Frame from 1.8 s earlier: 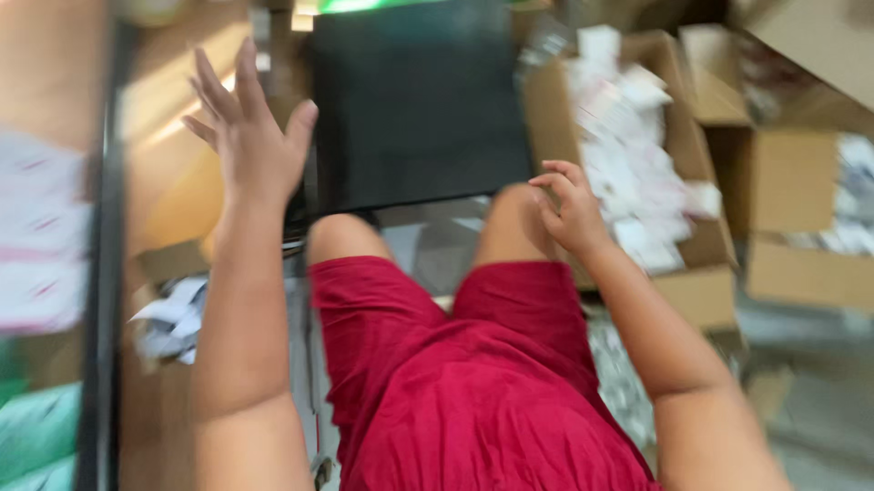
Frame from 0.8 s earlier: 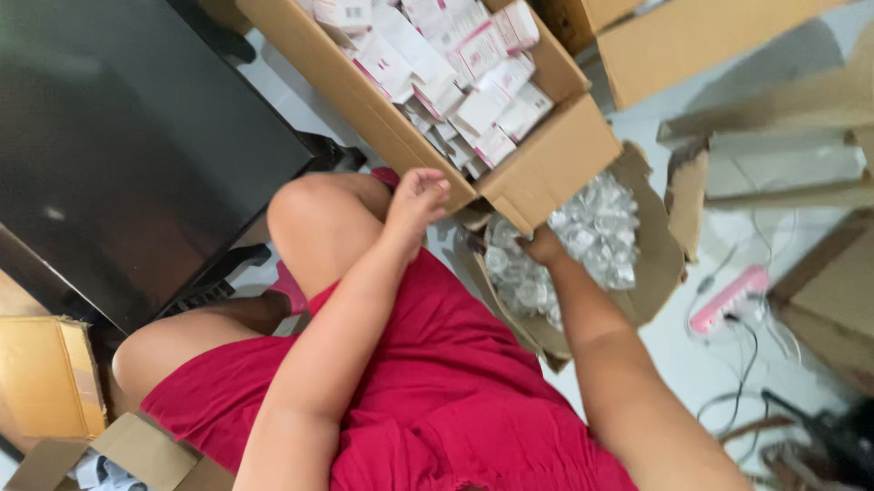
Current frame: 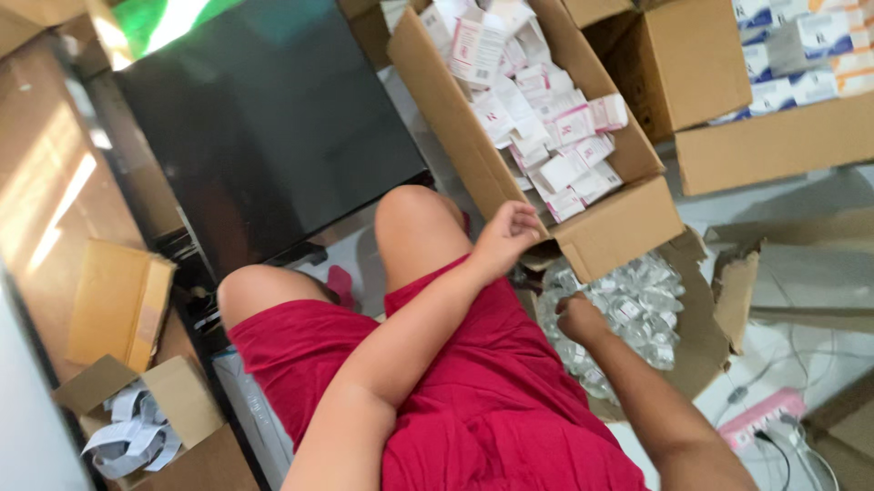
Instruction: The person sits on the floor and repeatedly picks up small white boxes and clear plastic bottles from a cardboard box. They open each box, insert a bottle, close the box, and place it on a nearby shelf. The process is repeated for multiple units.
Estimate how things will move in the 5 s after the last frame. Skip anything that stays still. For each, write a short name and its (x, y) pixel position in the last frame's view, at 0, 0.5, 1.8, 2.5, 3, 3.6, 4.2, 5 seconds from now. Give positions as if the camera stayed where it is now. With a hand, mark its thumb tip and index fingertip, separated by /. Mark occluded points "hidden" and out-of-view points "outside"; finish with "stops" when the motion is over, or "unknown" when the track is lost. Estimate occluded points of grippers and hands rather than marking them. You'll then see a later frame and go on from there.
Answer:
clear plastic bottle: hidden (464, 194) (297, 167) stops
white and pink medicine carton: (508, 113) (508, 113) (517, 125) (292, 225) (271, 234) (262, 234) (262, 232) (263, 222)
left hand: (538, 234)/(533, 211) (470, 223)/(455, 175) (309, 183)/(248, 173) (277, 247)/(287, 205) (201, 240)/(242, 205) (229, 235)/(246, 210) (234, 230)/(248, 209) (250, 228)/(234, 224)
right hand: (563, 318)/(557, 311) (467, 222)/(474, 196) (537, 126)/(535, 126) (340, 246)/(331, 230) (336, 253)/(335, 221) (321, 249)/(319, 219) (314, 255)/(316, 221) (325, 242)/(316, 234)

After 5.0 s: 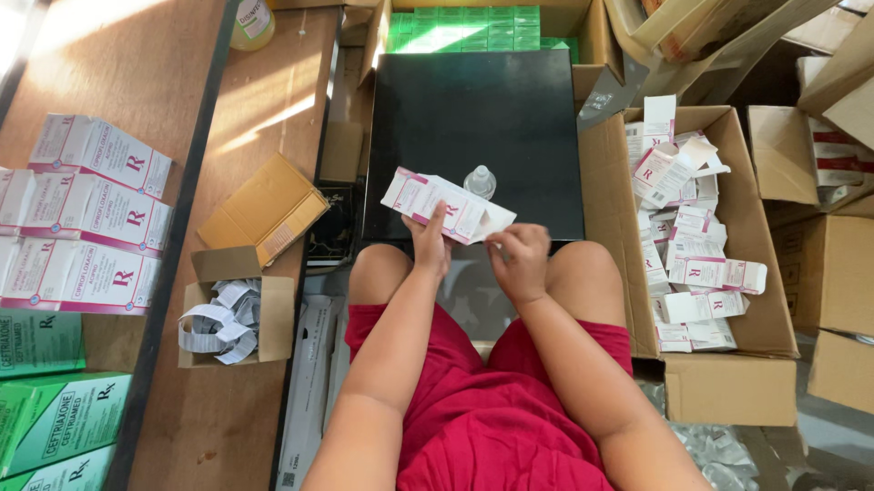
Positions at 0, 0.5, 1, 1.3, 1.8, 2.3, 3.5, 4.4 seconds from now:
white and pink medicine carton: (448, 207) (467, 219) (406, 193) (422, 197) (439, 201) (426, 199) (456, 199) (450, 195)
curled white paper label: hidden hidden (502, 217) (536, 185) (513, 189) stops
left hand: (441, 206)/(420, 199) (480, 228)/(460, 198) (401, 194)/(393, 181) (408, 194)/(411, 181) (445, 206)/(420, 191) (425, 193)/(402, 200) (451, 201)/(419, 195) (456, 206)/(414, 189)
right hand: (492, 245)/(493, 235) (473, 271)/(471, 255) (495, 235)/(507, 234) (530, 201)/(540, 187) (467, 237)/(477, 203) (460, 256)/(467, 215) (474, 228)/(467, 217) (474, 237)/(482, 226)

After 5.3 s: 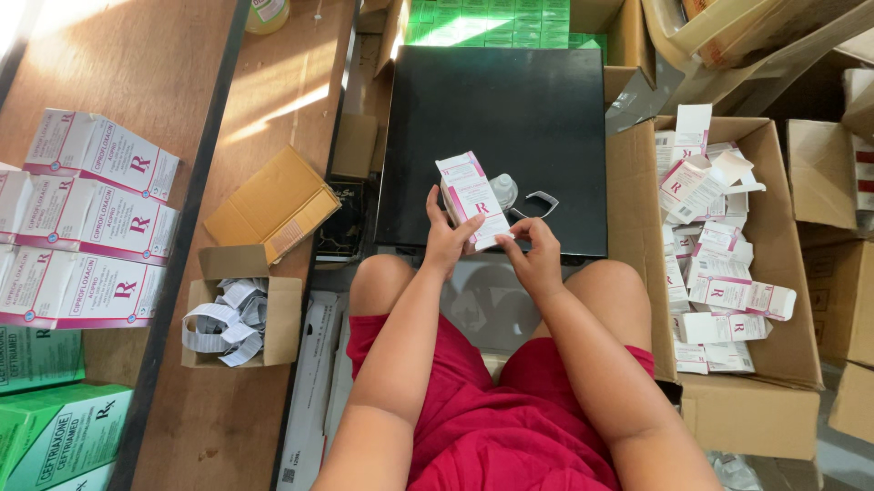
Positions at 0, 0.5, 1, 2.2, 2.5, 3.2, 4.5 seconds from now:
clear plastic bottle: (503, 190) (503, 190) (503, 190) (503, 190) (503, 190) hidden (526, 314)
white and pink medicine carton: (474, 202) (483, 202) (456, 194) (462, 195) (463, 184) stops
curled white paper label: (539, 203) (539, 203) (539, 203) (541, 207) (536, 207) (567, 199) (522, 343)
left hand: (478, 219)/(434, 192) (486, 228)/(442, 186) (487, 227)/(418, 181) (477, 227)/(456, 193) (474, 207)/(457, 177) (528, 204)/(539, 194) (519, 305)/(505, 260)
right hand: (498, 238)/(513, 232) (495, 245)/(509, 203) (492, 241)/(512, 199) (534, 222)/(543, 218) (528, 224)/(541, 218) (560, 211)/(559, 215) (517, 328)/(517, 261)

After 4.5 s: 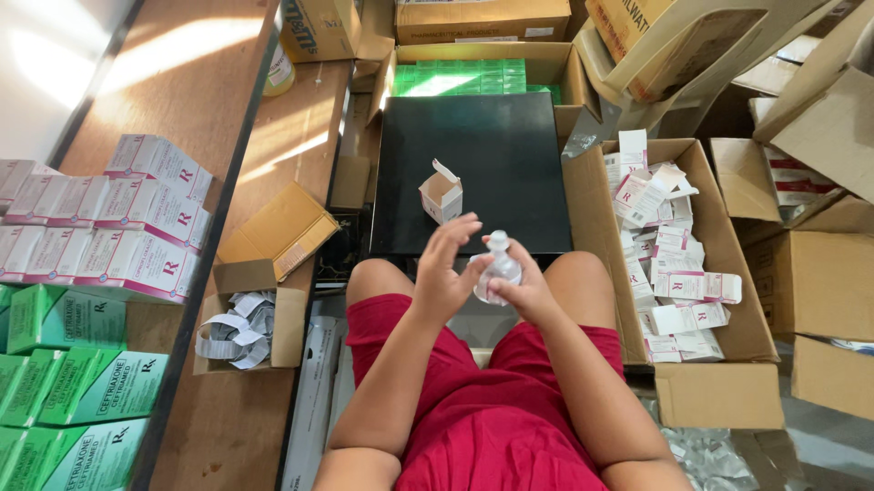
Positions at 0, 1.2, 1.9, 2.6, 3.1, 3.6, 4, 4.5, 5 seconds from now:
clear plastic bottle: (497, 270) (481, 255) (499, 249) (479, 243) (455, 190) (454, 191) (451, 193) (448, 193) (462, 194)
white and pink medicine carton: (441, 195) (441, 195) (441, 192) (453, 198) (454, 212) (460, 203) (455, 205) (453, 205) (463, 202)
curled white paper label: (493, 284) (480, 262) (495, 254) (476, 246) (452, 195) hidden hidden hidden hidden
left hand: (488, 257)/(473, 221) (486, 275)/(452, 245) (435, 218)/(423, 181) (470, 222)/(429, 184) (472, 230)/(436, 200) (470, 220)/(438, 197) (479, 233)/(435, 206) (474, 228)/(431, 203) (472, 227)/(445, 195)
right hand: (491, 281)/(488, 237) (471, 273)/(483, 241) (509, 255)/(501, 246) (489, 253)/(486, 239) (453, 207)/(467, 178) (454, 207)/(466, 176) (449, 208)/(461, 186) (450, 211)/(450, 180) (453, 212)/(470, 180)

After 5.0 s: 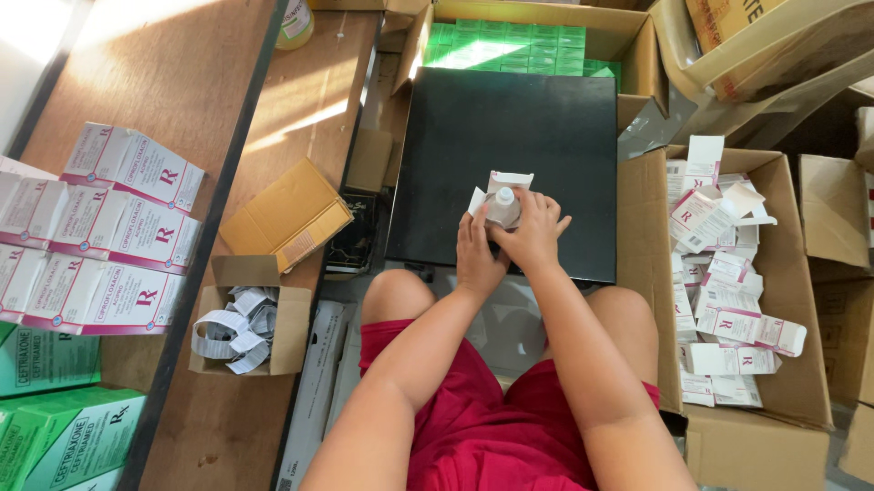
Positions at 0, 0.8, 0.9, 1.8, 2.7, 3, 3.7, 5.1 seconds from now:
white and pink medicine carton: (501, 211) (510, 218) (512, 217) (515, 216) (517, 209) (518, 221) (519, 216) (168, 110)
left hand: (508, 243)/(481, 204) (503, 241)/(492, 219) (500, 242)/(491, 219) (503, 241)/(490, 193) (509, 247)/(507, 219) (504, 241)/(505, 207) (506, 238)/(496, 203) (187, 141)/(96, 83)
right hand: (489, 225)/(514, 188) (498, 239)/(506, 222) (498, 238)/(508, 219) (502, 233)/(515, 202) (522, 229)/(533, 191) (536, 212)/(547, 182) (525, 219)/(528, 213) (504, 264)/(502, 248)

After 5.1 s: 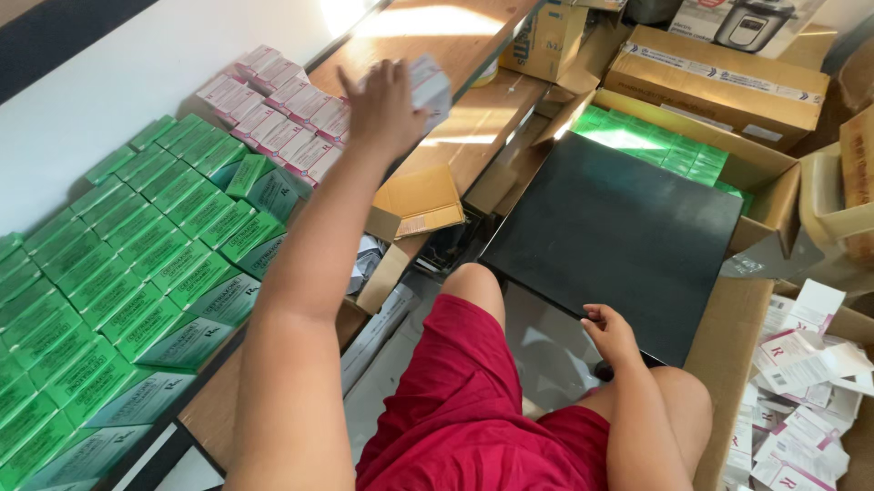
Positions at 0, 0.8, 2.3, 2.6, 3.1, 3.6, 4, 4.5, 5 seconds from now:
white and pink medicine carton: (427, 90) (347, 85) (337, 91) (313, 80) (274, 61) (313, 41) hidden hidden hidden
white and pink medicine carton: (379, 117) (379, 117) (379, 117) (388, 107) (318, 93) (346, 68) hidden hidden hidden
left hand: (425, 113)/(399, 59) (386, 131)/(365, 68) (331, 52)/(314, 35) (384, 120)/(382, 79) (301, 92)/(305, 57) (473, 105)/(484, 83) (750, 401)/(778, 394) (739, 464)/(737, 459) (749, 469)/(746, 466)
right hand: (582, 322)/(586, 308) (589, 325)/(592, 312) (595, 320)/(602, 315) (596, 321)/(602, 316) (598, 324)/(604, 321) (584, 339)/(591, 325) (703, 439)/(726, 403) outside outside

